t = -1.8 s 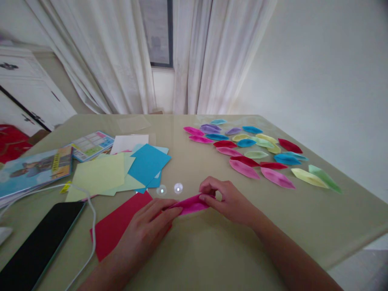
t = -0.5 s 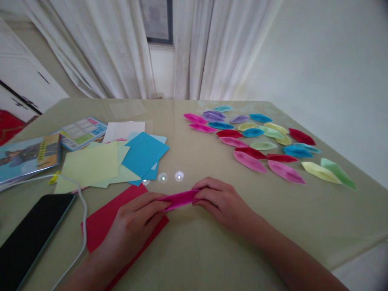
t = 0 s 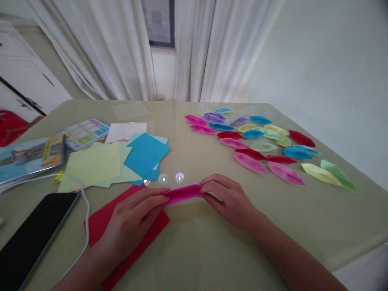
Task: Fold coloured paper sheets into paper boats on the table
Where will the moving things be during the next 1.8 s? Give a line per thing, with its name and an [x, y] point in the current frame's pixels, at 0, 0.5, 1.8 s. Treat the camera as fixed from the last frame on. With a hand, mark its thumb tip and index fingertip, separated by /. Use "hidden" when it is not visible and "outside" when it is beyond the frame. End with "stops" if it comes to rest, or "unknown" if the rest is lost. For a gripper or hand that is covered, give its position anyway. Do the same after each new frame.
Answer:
magenta paper boat: [183, 193] [193, 165] [195, 161]
left hand: [162, 204]/[169, 201] [162, 197]/[167, 184] [160, 191]/[166, 173]
right hand: [202, 193]/[199, 194] [206, 177]/[205, 167] [207, 167]/[206, 166]

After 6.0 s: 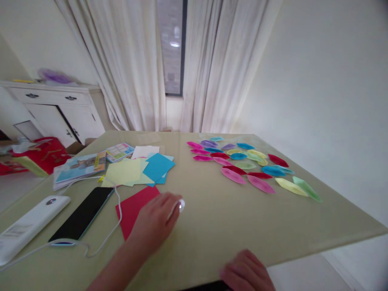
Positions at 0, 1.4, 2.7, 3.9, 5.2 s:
light blue paper sheet: [169, 158] [170, 167] [181, 179] [179, 174] [179, 168]
teal paper sheet: [158, 167] [167, 175] [162, 167] [157, 162] [157, 162]
pale green paper sheet: [144, 179] [148, 182] [134, 193] [131, 192] [131, 192]
left hand: [172, 211]/[173, 201] [170, 187]/[175, 173] [168, 185]/[167, 177] [169, 183]/[172, 180] [168, 178]/[169, 166]
right hand: [208, 259]/[203, 246] [201, 180]/[199, 176] [177, 181]/[182, 170] [187, 173]/[184, 166] [195, 175]/[192, 173]

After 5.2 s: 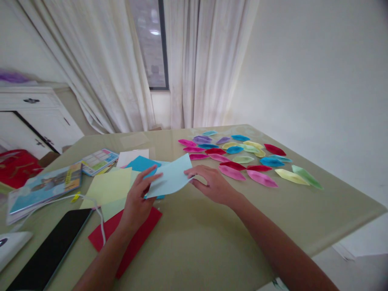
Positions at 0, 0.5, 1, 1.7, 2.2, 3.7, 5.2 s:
light blue paper sheet: [170, 177] [186, 204] [187, 207] [190, 212] [190, 210] [191, 213] [194, 212]
left hand: [159, 187]/[158, 173] [171, 225]/[179, 222] [176, 216]/[178, 201] [168, 231]/[181, 226] [170, 229]/[182, 221] [168, 236]/[181, 226] [163, 233]/[183, 216]
right hand: [191, 180]/[187, 179] [202, 214]/[198, 215] [195, 201]/[201, 205] [198, 199]/[203, 205] [198, 198]/[203, 204] [199, 199]/[204, 204] [204, 198]/[211, 203]

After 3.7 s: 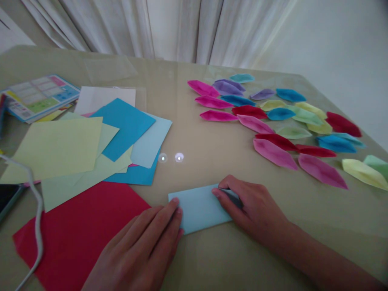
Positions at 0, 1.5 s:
left hand: [160, 242]/[182, 225] [152, 236]/[187, 216]
right hand: [216, 190]/[222, 197] [220, 183]/[231, 192]

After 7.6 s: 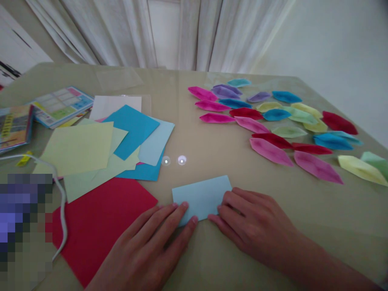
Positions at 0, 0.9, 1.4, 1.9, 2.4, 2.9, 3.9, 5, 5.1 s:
light blue paper sheet: [202, 199] [201, 222] [204, 233] [190, 197] [212, 221] [204, 251] [196, 281] outside outside
left hand: [174, 246]/[196, 222] [165, 222]/[163, 191] [172, 225]/[173, 230] [165, 226]/[164, 230] [195, 253]/[190, 268] [178, 270]/[191, 251] [179, 242]/[171, 271] [199, 265]/[202, 245] [204, 269]/[205, 249]
right hand: [212, 214]/[224, 221] [215, 225]/[225, 219] [216, 218]/[227, 223] outside/[219, 248] [199, 249]/[219, 271] [209, 259]/[226, 282] [203, 275]/outside [197, 290]/outside outside

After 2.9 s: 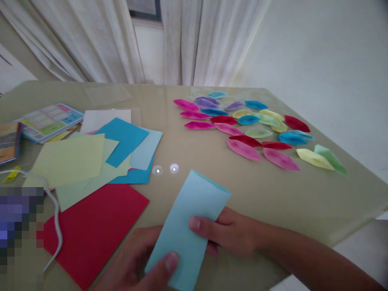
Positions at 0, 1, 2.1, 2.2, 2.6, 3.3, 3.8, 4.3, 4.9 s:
light blue paper sheet: [189, 229] [184, 255] [182, 271] [183, 277] [185, 280] [179, 203] [166, 191] [173, 213] [173, 214]
left hand: [168, 244]/[180, 235] [169, 227]/[163, 255] [186, 244]/[188, 228] [190, 246]/[191, 231] [182, 237]/[179, 245] [103, 178]/[94, 184] [170, 217]/[168, 222] [170, 227]/[163, 233] [166, 220]/[163, 226]
right hand: [190, 227]/[207, 250] [187, 243]/[203, 266] [185, 264]/[216, 262] [187, 269]/[214, 268] [185, 269]/[214, 270] [197, 212]/[211, 237] [190, 204]/[188, 201] [196, 216]/[188, 187] [195, 208]/[189, 204]

